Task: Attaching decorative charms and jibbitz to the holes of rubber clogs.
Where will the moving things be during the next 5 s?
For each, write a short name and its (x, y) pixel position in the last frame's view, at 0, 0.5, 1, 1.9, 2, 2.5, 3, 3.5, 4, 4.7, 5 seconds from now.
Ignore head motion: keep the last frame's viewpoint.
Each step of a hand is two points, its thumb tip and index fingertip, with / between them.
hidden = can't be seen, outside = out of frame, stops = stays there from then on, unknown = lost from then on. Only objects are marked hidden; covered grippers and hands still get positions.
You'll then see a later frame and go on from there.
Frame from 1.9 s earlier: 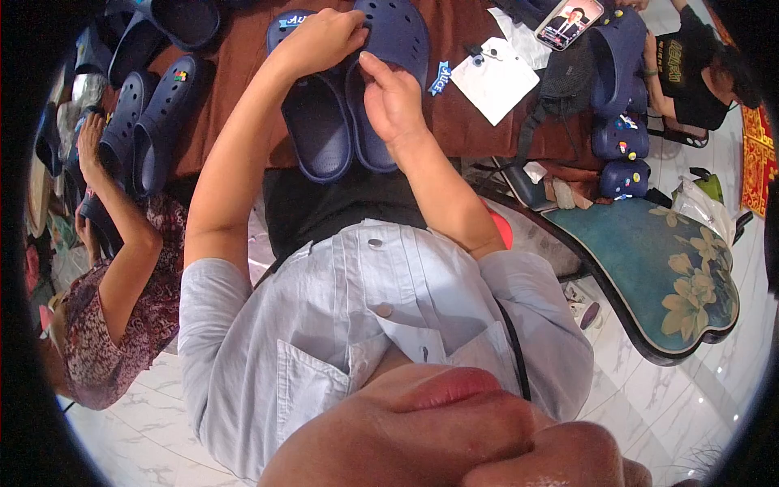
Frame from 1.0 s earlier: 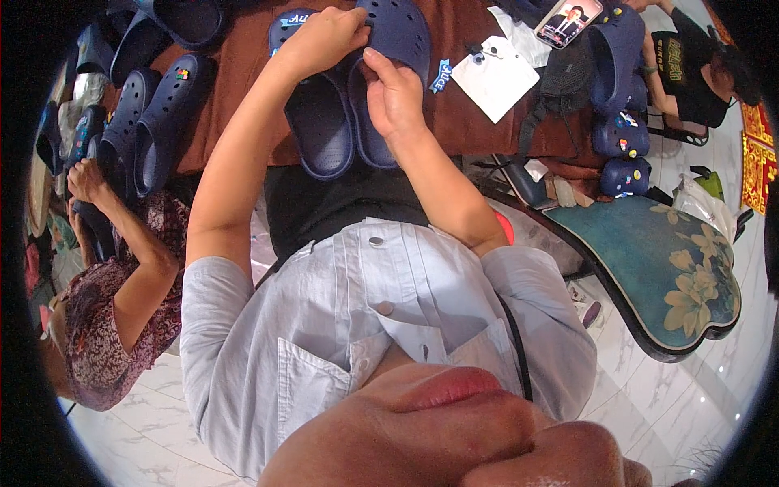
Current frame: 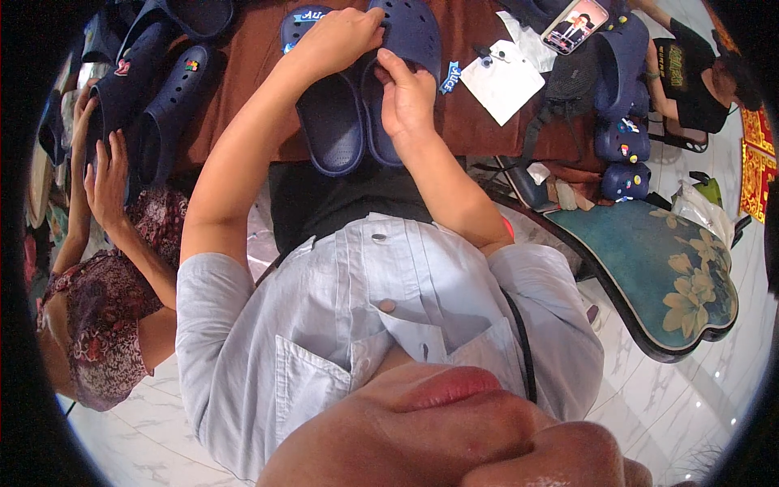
navy rubber clog: (327, 101) (327, 101) (327, 101) (327, 101) (327, 101) (327, 101) (327, 101) (327, 101) (322, 72) stops
left hand: (381, 34)/(374, 22) (376, 35)/(372, 21) (376, 34)/(371, 24) (389, 34)/(376, 24) (391, 32)/(375, 22) (409, 56)/(404, 35) (419, 106)/(429, 71) (351, 104)/(334, 77) (338, 68)/(340, 74) (333, 73)/(318, 94) (331, 66)/(329, 70)
right hand: (382, 53)/(390, 45) (382, 57)/(391, 53) (381, 59)/(386, 53) (387, 52)/(384, 44) (393, 48)/(394, 41) (424, 76)/(419, 63) (450, 68)/(449, 60) (491, 58)/(497, 46) (350, 60)/(342, 40) (341, 67)/(343, 56) (355, 69)/(359, 60)

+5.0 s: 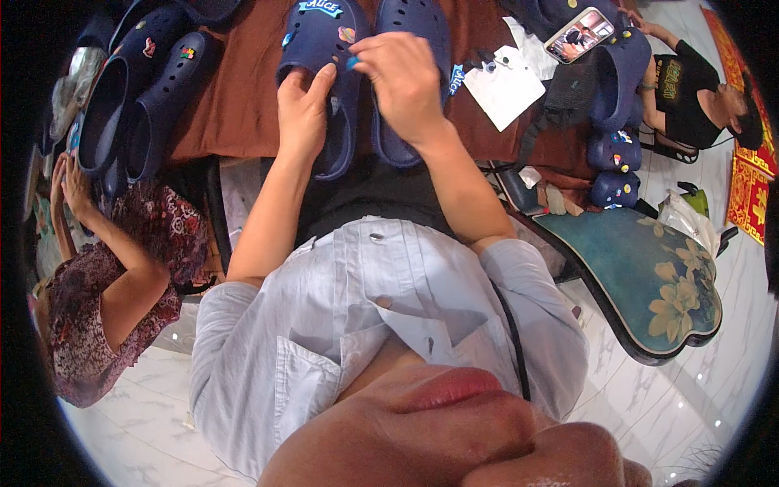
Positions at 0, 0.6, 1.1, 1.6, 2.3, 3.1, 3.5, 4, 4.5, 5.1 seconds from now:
navy rubber clog: (321, 67) (333, 61) (326, 63) (324, 63) (313, 60) (330, 49) (342, 44) (312, 50) (285, 56) (295, 55)
teal flower charm: (353, 62) (498, 55) (497, 65) stops
pink charm: (347, 35) (347, 35) (350, 40) (353, 44) (443, 46) (501, 55) (506, 76) stops
left hand: (333, 62)/(331, 67) (364, 69)/(361, 67) (345, 71)/(345, 65) (339, 72)/(343, 56) (311, 69)/(319, 46) (324, 48)/(336, 38) (338, 45)/(352, 39) (330, 62)/(335, 51) (325, 55)/(325, 42) (330, 51)/(327, 35)
right hand: (359, 67)/(364, 59) (482, 43)/(488, 36) (354, 39)/(349, 30) (353, 42)/(356, 37) (341, 52)/(343, 47) (496, 57)/(502, 49) outside outside (293, 53)/(289, 39) (300, 42)/(289, 29)

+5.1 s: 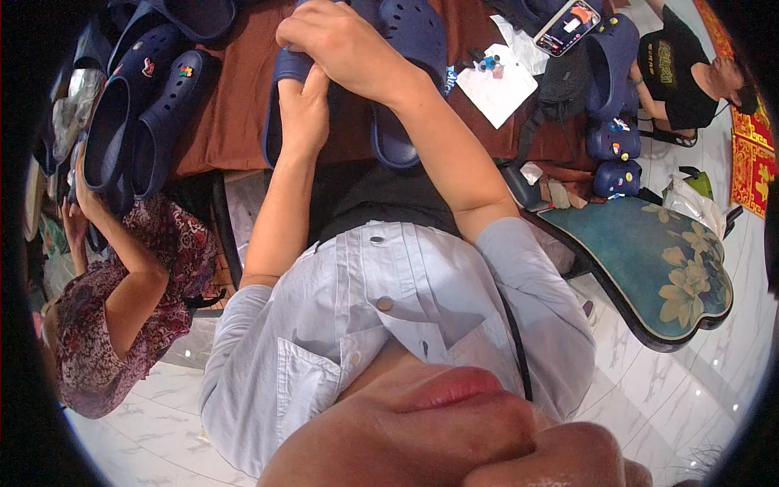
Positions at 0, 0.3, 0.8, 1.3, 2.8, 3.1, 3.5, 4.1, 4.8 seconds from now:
navy rubber clog: (292, 66) (297, 67) (295, 67) (269, 49) (301, 75) stops
blue Alice name charm: hidden hidden hidden hidden (490, 62) (479, 66) (438, 38) (429, 20) (420, 5)
left hand: (325, 60)/(322, 45) (331, 61)/(327, 44) (327, 64)/(322, 52) (278, 65)/(284, 54) (357, 102)/(356, 79) (398, 131)/(404, 110) (429, 119)/(438, 101) (421, 110)/(427, 89) (423, 110)/(428, 91)
right hand: (295, 53)/(284, 41) (301, 40)/(294, 34) (305, 48)/(292, 34) (293, 68)/(289, 61) (485, 69)/(497, 63) (477, 75)/(487, 65) (447, 47)/(453, 42) (441, 41)/(438, 26) (435, 15)/(433, 3)

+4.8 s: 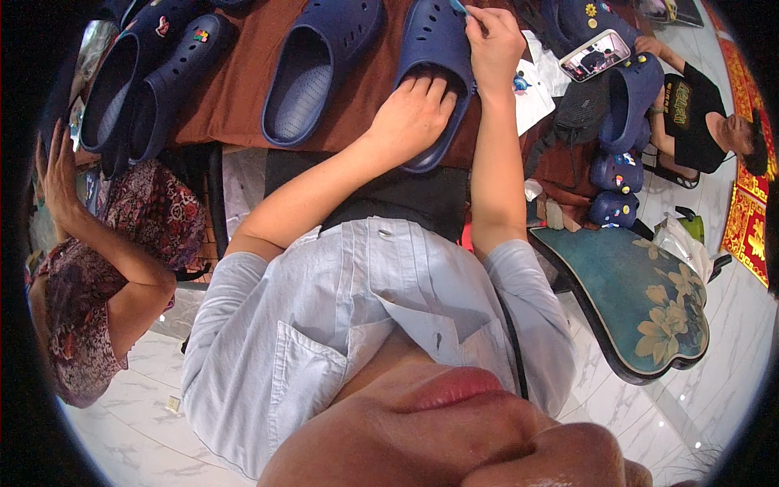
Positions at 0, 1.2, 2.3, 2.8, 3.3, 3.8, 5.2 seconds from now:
small white and red charm: hidden hidden (515, 71) (475, 46) (472, 45) (468, 46) (477, 53)
right hand: (470, 20)/(471, 7) (467, 32)/(465, 20) (511, 79)/(521, 72) (473, 58)/(479, 49) (475, 73)/(471, 54) (475, 74)/(465, 53) (475, 91)/(482, 71)

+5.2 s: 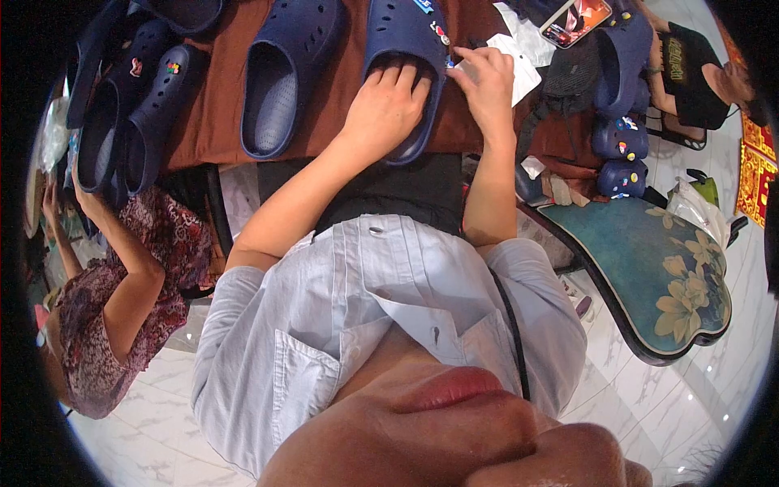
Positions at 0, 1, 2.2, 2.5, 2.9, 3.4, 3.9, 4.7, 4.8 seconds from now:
navy rubber clog: (288, 68) (288, 68) (295, 58) (293, 58) (295, 57) (294, 56) (297, 49) (299, 41) (298, 41)
blue Alice name charm: (450, 61) outside (325, 9) (317, 9) stops
left hand: (415, 104)/(423, 79) (399, 110)/(415, 87) (325, 97)/(337, 56) (322, 98)/(335, 59) (322, 98)/(333, 62) (321, 97)/(337, 58) (321, 95)/(339, 59) (322, 87)/(332, 51) (321, 84)/(329, 48)
right hand: (455, 73)/(458, 52) outside outside outside outside outside outside (512, 65)/(516, 59) (509, 64)/(514, 58)

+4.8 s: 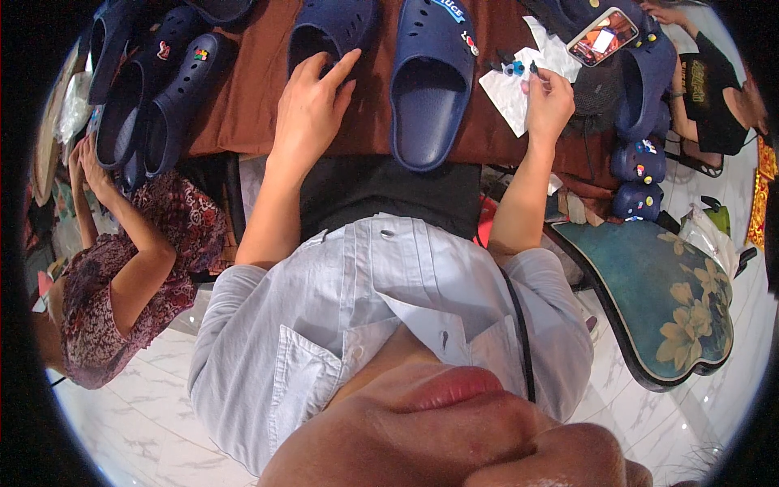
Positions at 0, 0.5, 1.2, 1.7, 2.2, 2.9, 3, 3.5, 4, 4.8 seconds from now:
teal flower charm: (517, 68) (517, 68) (517, 68) (517, 68) (517, 68) (517, 68) (517, 68) (520, 71) (496, 50) hidden
blue cartoon charm: (534, 69) (490, 35) (423, 11) (423, 11) (423, 11) (426, 13) (426, 13) (426, 13) (426, 13) hidden
left hand: (349, 84)/(359, 49) (367, 71)/(377, 39) (408, 90)/(381, 49) (405, 85)/(376, 51) (403, 85)/(376, 48) stops
right hand: (535, 79)/(540, 73) (497, 45)/(500, 36) (443, 21)/(436, 11) (426, 27)/(433, 27) (442, 25)/(435, 16) (533, 76)/(534, 67) (525, 76)/(529, 65) (519, 78)/(529, 68) (495, 59)/(506, 50) (418, 68)/(419, 35)

